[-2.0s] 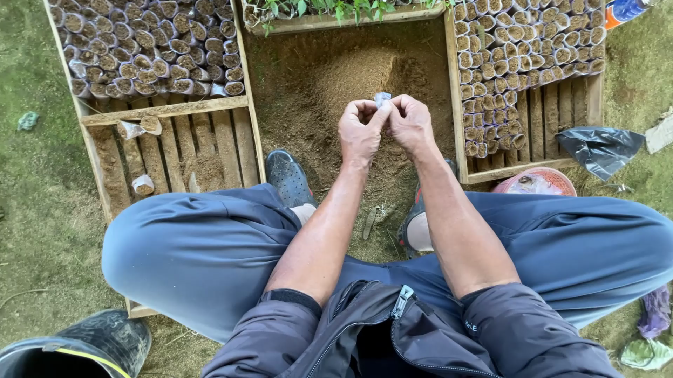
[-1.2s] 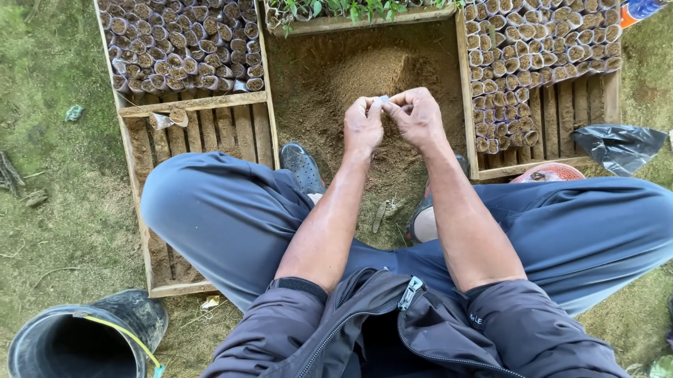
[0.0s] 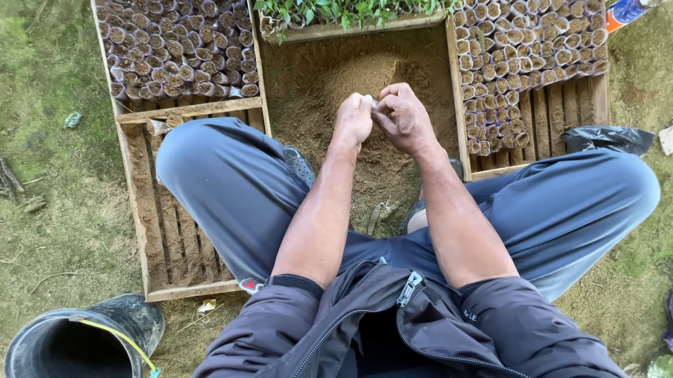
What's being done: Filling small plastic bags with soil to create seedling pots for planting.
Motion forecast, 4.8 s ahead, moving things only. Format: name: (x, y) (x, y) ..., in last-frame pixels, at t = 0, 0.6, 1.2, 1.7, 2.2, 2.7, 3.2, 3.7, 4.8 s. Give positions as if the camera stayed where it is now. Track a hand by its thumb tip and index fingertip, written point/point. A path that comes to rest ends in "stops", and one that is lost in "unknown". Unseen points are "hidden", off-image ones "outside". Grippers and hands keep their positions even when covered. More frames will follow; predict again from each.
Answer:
small clear plastic seedling bag: (374, 104) (379, 98) (374, 96) (374, 92) (372, 91) (370, 100) (368, 106) (362, 111) (354, 109)
left hand: (374, 100)/(373, 109) (367, 102)/(368, 104) (369, 105)/(365, 99) (366, 95)/(370, 91) (346, 78)/(366, 85) (351, 92)/(371, 87) (356, 93)/(372, 91) (346, 107)/(360, 101) (335, 106)/(353, 102)
right hand: (374, 114)/(379, 115) (376, 98)/(383, 110) (370, 110)/(376, 105) (382, 103)/(375, 91) (372, 97)/(379, 99) (370, 114)/(371, 98) (372, 112)/(379, 110) (370, 112)/(370, 107) (393, 89)/(394, 89)

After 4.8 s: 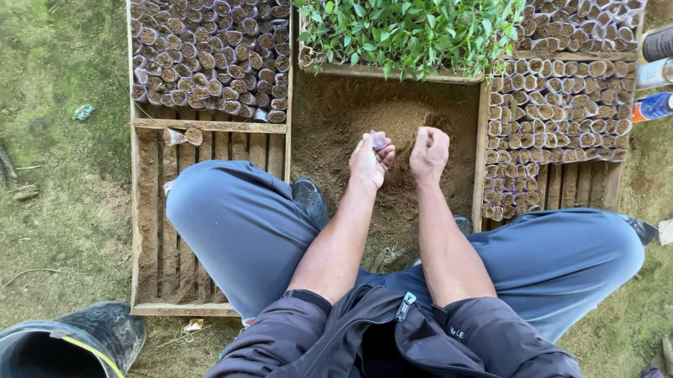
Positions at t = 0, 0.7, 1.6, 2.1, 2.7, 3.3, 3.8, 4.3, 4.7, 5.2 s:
small clear plastic seedling bag: (379, 141) (383, 135) (389, 145) (390, 144) (384, 141) (377, 142) (383, 144) (391, 144) stops
left hand: (361, 134)/(379, 134) (360, 136)/(373, 138) (385, 143)/(378, 139) (382, 141)/(376, 137) (374, 143)/(372, 138) (368, 142)/(367, 138) (370, 145)/(369, 141) (379, 145)/(378, 141) stops
right hand: (422, 129)/(421, 130) (394, 142)/(393, 143) (399, 147)/(389, 149) (399, 154)/(391, 148) (421, 149)/(419, 140) (392, 164)/(405, 155) (409, 153)/(411, 148) (414, 145)/(406, 136) (416, 144)/(402, 137) (420, 151)/(397, 146)

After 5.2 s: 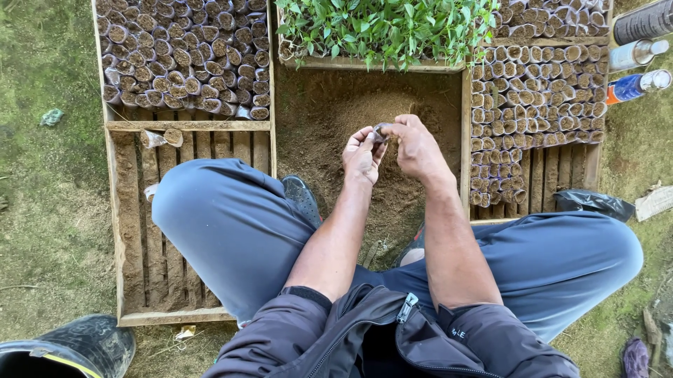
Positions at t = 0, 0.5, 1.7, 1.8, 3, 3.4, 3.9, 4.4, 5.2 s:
small clear plastic seedling bag: (379, 133) (372, 134) (365, 139) (365, 139) (371, 142) (377, 142) (379, 141) (376, 132) (368, 142)
left hand: (369, 134)/(367, 130) (347, 123)/(371, 125) (344, 126)/(364, 129) (345, 126)/(363, 128) (357, 129)/(369, 130) (363, 127)/(373, 130) (365, 127)/(376, 129) (357, 126)/(373, 123) (352, 125)/(371, 127)
right hand: (408, 139)/(384, 134) (376, 144)/(376, 143) (395, 128)/(389, 123) (406, 126)/(401, 120) (401, 132)/(399, 125) (394, 138)/(381, 131) (394, 140)/(374, 146) (382, 142)/(387, 143) (416, 140)/(413, 131)

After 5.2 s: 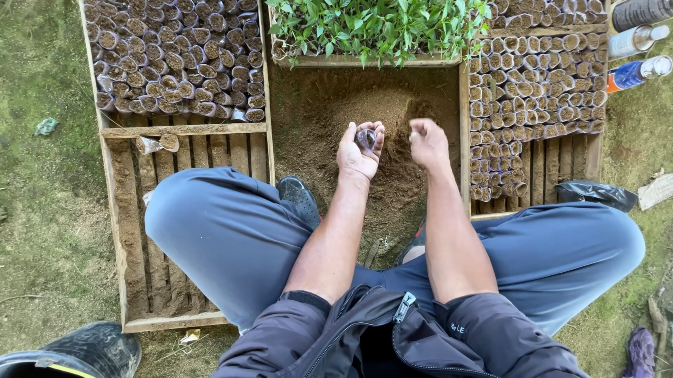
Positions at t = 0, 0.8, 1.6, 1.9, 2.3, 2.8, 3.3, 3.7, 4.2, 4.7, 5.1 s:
small clear plastic seedling bag: (365, 139) (363, 135) (374, 138) (373, 138) (375, 139) (375, 127) (370, 134) (363, 133) (364, 137) (372, 141) (370, 140)
right hand: (414, 135)/(410, 126) (383, 152)/(385, 145) (395, 130)/(386, 125) (394, 132)/(379, 125) (404, 143)/(375, 144) (379, 139)/(381, 137) (396, 120)/(388, 119) (384, 169)/(387, 169) (381, 154)/(388, 149) (397, 137)/(393, 129) (395, 140)/(373, 136)

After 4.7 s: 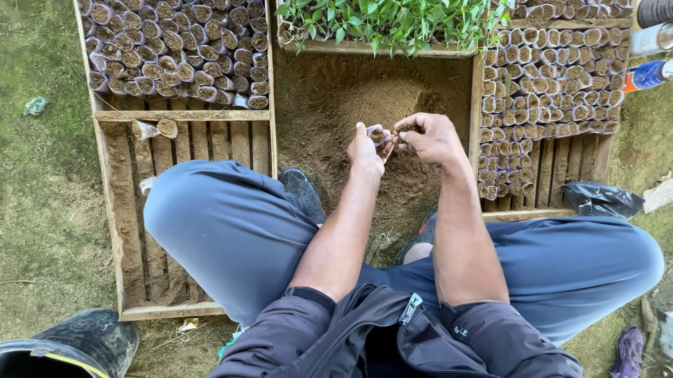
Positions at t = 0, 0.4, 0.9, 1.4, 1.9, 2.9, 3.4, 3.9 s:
small clear plastic seedling bag: (377, 135) (376, 135) (379, 130) (379, 127) (377, 126) (365, 129) (365, 128) (380, 131)
left hand: (353, 124)/(373, 128) (359, 122)/(374, 129) (361, 122)/(376, 122) (359, 118)/(376, 115) (349, 112)/(380, 112) (345, 118)/(362, 115) (346, 117)/(364, 113) (366, 122)/(378, 115)
right hand: (405, 133)/(401, 125) (403, 137)/(380, 132) (393, 138)/(388, 136) (387, 136)/(388, 135) (383, 138)/(384, 131) (404, 160)/(408, 154) (383, 140)/(391, 137) (410, 127)/(405, 119)

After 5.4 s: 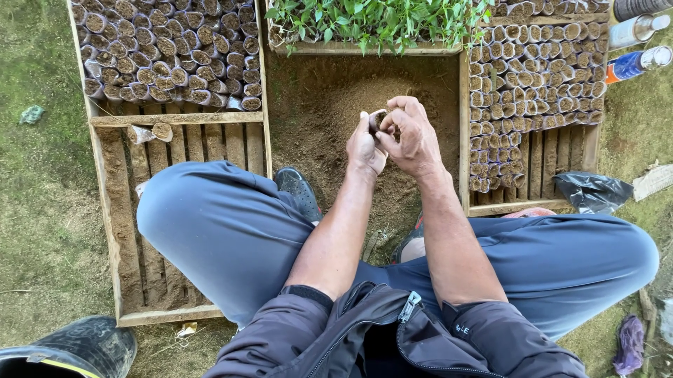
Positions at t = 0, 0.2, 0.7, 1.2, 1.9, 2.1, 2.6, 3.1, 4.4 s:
small clear plastic seedling bag: (376, 123) (373, 124) (371, 126) (364, 130) (357, 127) (360, 130) (372, 130) (372, 127) (372, 133)
left hand: (359, 117)/(377, 115) (351, 114)/(374, 114) (347, 113)/(372, 120) (337, 114)/(363, 120) (332, 117)/(357, 119) (336, 116)/(360, 119) (348, 118)/(370, 120) (349, 117)/(372, 120) (362, 116)/(369, 113)
right hand: (379, 135)/(384, 130) (378, 139)/(377, 126) (377, 139)/(373, 126) (408, 116)/(401, 111) (378, 150)/(382, 142) (381, 149)/(381, 145) (399, 129)/(387, 120) (407, 126)/(377, 131) (378, 148)/(376, 119)

